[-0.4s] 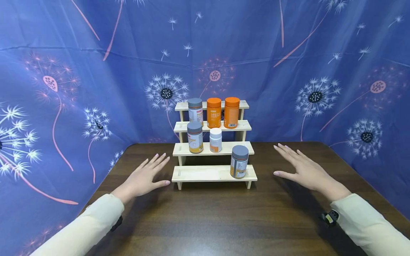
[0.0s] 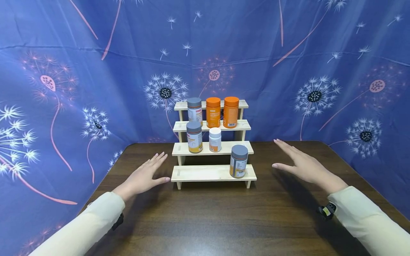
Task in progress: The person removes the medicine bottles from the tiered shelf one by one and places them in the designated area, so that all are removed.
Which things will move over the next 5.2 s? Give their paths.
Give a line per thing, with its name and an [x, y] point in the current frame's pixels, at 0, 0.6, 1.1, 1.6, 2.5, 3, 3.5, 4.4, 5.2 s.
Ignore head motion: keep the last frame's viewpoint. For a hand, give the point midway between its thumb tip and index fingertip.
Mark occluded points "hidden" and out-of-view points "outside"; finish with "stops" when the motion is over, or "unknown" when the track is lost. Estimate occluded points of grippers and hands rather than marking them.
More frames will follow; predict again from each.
left hand: [172, 168] [175, 166] [176, 167] [179, 169] [181, 171] stops
right hand: [282, 152] [275, 140] [270, 136] [263, 129] [253, 119] [246, 112] [240, 110] stops

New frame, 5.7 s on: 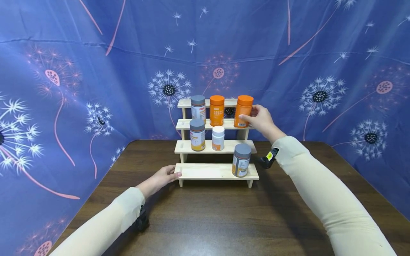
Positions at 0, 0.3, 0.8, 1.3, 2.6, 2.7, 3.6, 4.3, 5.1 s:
orange medicine bottle: [243, 112] [248, 111] [262, 112] [268, 114] [288, 121] [289, 122] [297, 129] [302, 138] [303, 148]
right hand: [251, 111] [257, 110] [271, 111] [276, 113] [297, 120] [299, 121] [307, 130] [313, 138] [315, 147]

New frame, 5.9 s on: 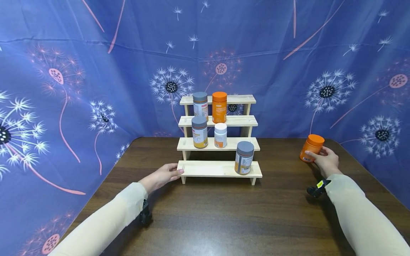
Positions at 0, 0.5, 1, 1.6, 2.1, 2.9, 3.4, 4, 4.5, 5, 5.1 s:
right hand: [324, 149] [324, 150] [326, 151] [333, 151] [335, 151] [340, 146] [343, 140] [338, 132] [321, 130] [311, 129] [309, 128]

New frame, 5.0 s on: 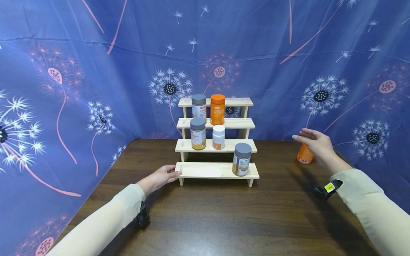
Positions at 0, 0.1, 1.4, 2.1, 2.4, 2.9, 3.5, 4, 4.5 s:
right hand: [306, 131] [305, 131] [286, 126] [269, 121] [267, 119] [259, 114] [247, 110] [238, 105] [229, 103]

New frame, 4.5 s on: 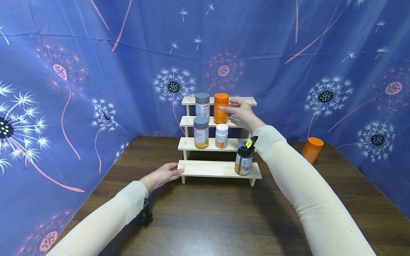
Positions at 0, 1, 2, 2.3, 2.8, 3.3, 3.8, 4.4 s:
orange medicine bottle: [221, 109] [220, 108] [223, 110] [222, 108] [226, 106] [229, 107] [237, 110] [251, 114]
right hand: [232, 102] [227, 104] [229, 105] [229, 103] [233, 101] [236, 101] [244, 104] [259, 107]

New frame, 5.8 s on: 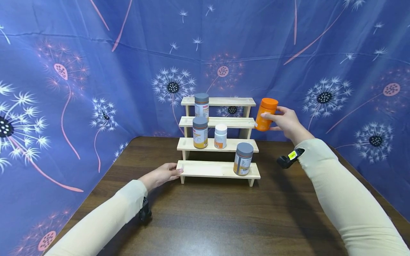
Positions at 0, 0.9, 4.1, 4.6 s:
orange medicine bottle: [266, 114] [275, 120] hidden hidden
right hand: [275, 109] [286, 115] unknown

